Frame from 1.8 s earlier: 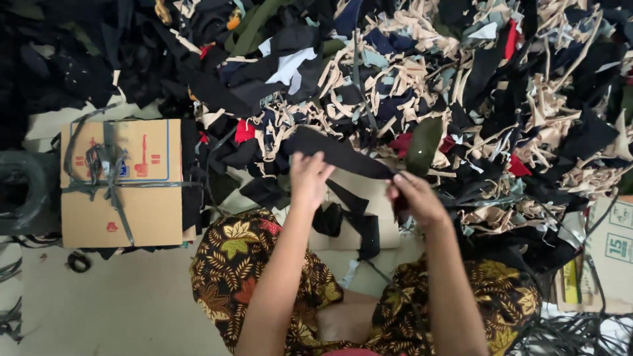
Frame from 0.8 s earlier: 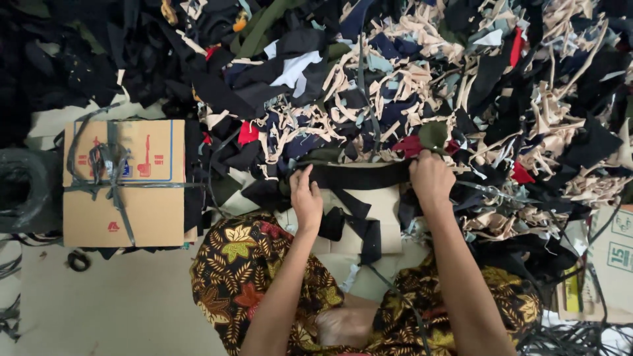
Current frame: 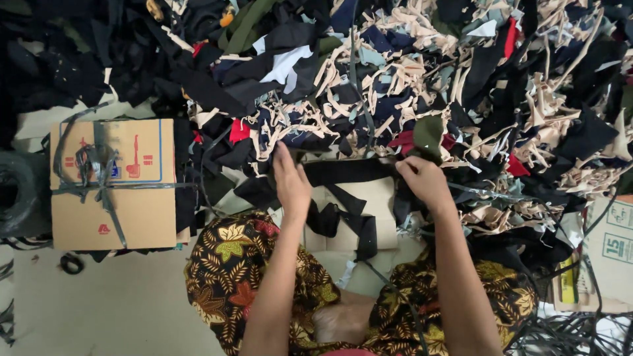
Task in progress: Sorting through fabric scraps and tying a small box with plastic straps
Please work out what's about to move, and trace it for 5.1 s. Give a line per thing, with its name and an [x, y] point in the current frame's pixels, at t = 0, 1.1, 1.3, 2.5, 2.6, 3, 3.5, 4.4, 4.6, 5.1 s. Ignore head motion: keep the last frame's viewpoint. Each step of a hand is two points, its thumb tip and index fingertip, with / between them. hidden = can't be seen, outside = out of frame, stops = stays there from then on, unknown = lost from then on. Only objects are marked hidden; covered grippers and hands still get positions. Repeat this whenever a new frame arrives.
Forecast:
long black fabric strip: [351, 217] [351, 217] [351, 217] [351, 217] [351, 217] [351, 217] [351, 217] [339, 217] [335, 211] [329, 213]
left hand: [300, 169]/[282, 143] [309, 183]/[312, 175] [309, 187]/[313, 178] [303, 187]/[315, 175] [302, 187]/[315, 175] [304, 186]/[316, 176] [308, 185]/[316, 173] [312, 229]/[309, 225] [301, 214]/[303, 211] [286, 197]/[291, 189]
right hand: [398, 164]/[400, 165] [383, 170]/[395, 169] [390, 165]/[393, 164] [380, 180]/[382, 172] [389, 173]/[392, 166] [391, 176]/[397, 167] [379, 177]/[370, 166] [354, 223]/[359, 203] [357, 217]/[358, 208] [359, 225]/[360, 219]

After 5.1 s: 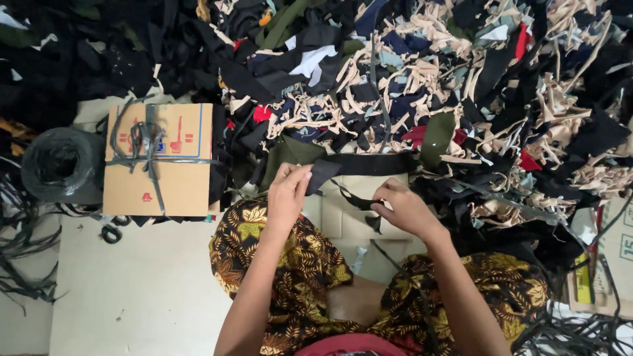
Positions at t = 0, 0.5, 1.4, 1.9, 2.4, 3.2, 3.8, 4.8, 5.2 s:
long black fabric strip: [346, 191] [285, 176] [331, 179] [380, 184] [410, 187] [409, 182] [414, 179] [369, 178] [358, 174]
left hand: [308, 172]/[314, 166] [258, 151]/[268, 145] [284, 150]/[266, 130] [305, 177]/[302, 174] [336, 181]/[329, 176] [334, 184]/[327, 178] [371, 200]/[369, 176] [407, 220]/[406, 190] [405, 213]/[382, 177]
right hand: [374, 206]/[375, 201] [299, 190]/[299, 179] [411, 231]/[399, 213] [466, 200]/[468, 189] [496, 177]/[499, 175] [487, 176]/[492, 170] [473, 180]/[480, 176] [417, 187]/[426, 186] [417, 179]/[412, 180]

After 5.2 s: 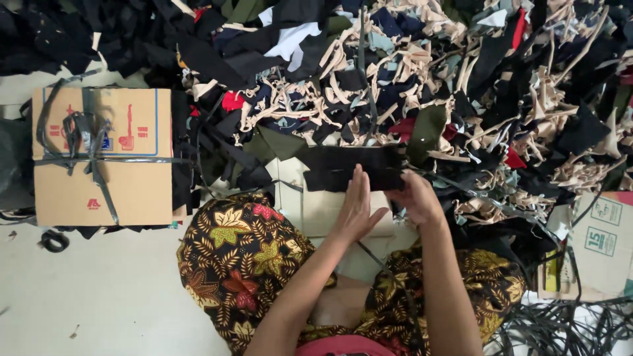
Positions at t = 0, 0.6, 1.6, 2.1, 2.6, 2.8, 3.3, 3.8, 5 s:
long black fabric strip: [348, 180] [352, 178] [351, 178] [366, 177] stops
dark plastic strap: [367, 84] [367, 84] [367, 84] [367, 84] [367, 84] [367, 84] [365, 75] [367, 86] [375, 26]
left hand: [390, 209]/[367, 172] [386, 210]/[380, 178] [375, 200]/[372, 174] [358, 193]/[343, 168] [365, 188]/[353, 162] [376, 160]/[371, 141] [350, 118]/[352, 105] [344, 100]/[350, 96] [418, 88]/[396, 51]
right hand: [402, 173]/[397, 173] [397, 180]/[409, 174] [397, 176]/[398, 169] [385, 193]/[376, 175] [399, 173]/[391, 157] [412, 143]/[406, 130] [366, 91]/[364, 77] [354, 137]/[358, 134] [435, 66]/[451, 54]

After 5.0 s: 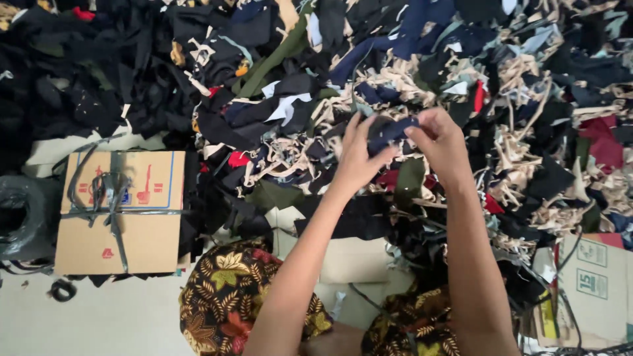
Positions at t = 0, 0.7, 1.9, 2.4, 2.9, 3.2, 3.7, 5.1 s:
wide black fabric piece: hidden hidden [356, 249] [381, 309] [377, 299] [388, 309] [369, 293] [359, 286]
navy blue fabric scrap: [392, 133] [378, 150] [384, 151] stops
left hand: [393, 152]/[374, 121] [335, 178]/[339, 153] [346, 202]/[357, 185] [346, 243]/[348, 239] [351, 254]/[343, 239] [359, 262]/[350, 244] [335, 246]/[332, 240] [304, 235]/[335, 244]
right hand: [407, 133]/[418, 124] [385, 148]/[383, 146] [384, 198]/[381, 186] [385, 227]/[379, 227] [370, 255]/[366, 251] [391, 261]/[383, 256] [403, 246]/[396, 246] [367, 238]/[366, 230]

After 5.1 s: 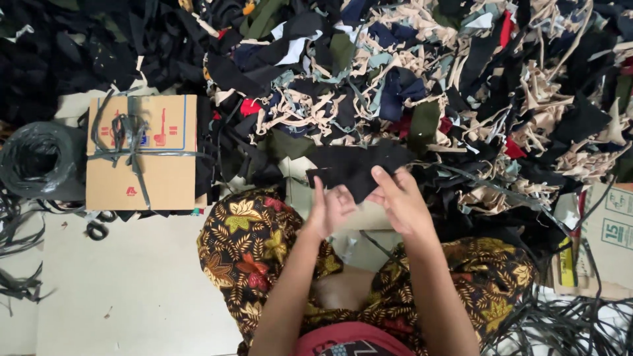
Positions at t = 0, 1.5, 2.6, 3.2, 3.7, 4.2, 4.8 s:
wide black fabric piece: [358, 176] [359, 204] [315, 175] stops
small black fabric scrap: hidden [262, 172] [263, 163] [276, 164] [310, 155] [332, 157] [332, 171]
left hand: [314, 175]/[345, 185] [324, 216]/[324, 207] [266, 174]/[263, 168] [263, 142]/[262, 141] [305, 150]/[302, 150] [344, 171]/[334, 143] [339, 181]/[338, 167]
right hand: [376, 169]/[375, 165] [394, 215]/[417, 202] [306, 182]/[300, 178] [284, 181]/[282, 166] [352, 181]/[344, 158] [338, 164]/[336, 153] [339, 150]/[339, 152]

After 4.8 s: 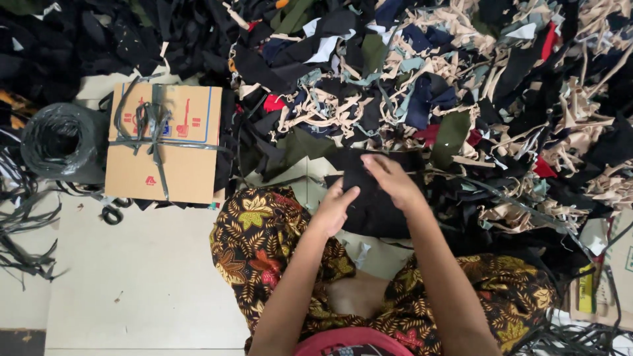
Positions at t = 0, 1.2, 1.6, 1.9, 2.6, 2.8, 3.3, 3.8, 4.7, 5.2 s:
small black fabric scrap: [354, 178] [341, 168] [342, 184] [343, 181] [342, 175] [342, 178] [339, 176] [339, 178] [349, 173] [349, 173]
left hand: [360, 188]/[359, 173] [341, 160]/[329, 145] [334, 169]/[322, 150] [337, 178]/[332, 145] [343, 188]/[328, 161] [333, 190]/[321, 164] [334, 196]/[317, 173] [331, 200]/[316, 174] [344, 178]/[340, 166] [360, 113]/[364, 93]
right hand: [363, 157]/[361, 158] [350, 188]/[357, 183] [345, 207]/[351, 198] [357, 168]/[357, 165] [350, 172]/[353, 163] [351, 173]/[353, 158] [350, 169]/[342, 148] [348, 169]/[334, 154] [361, 150]/[361, 138] [516, 5]/[524, 6]

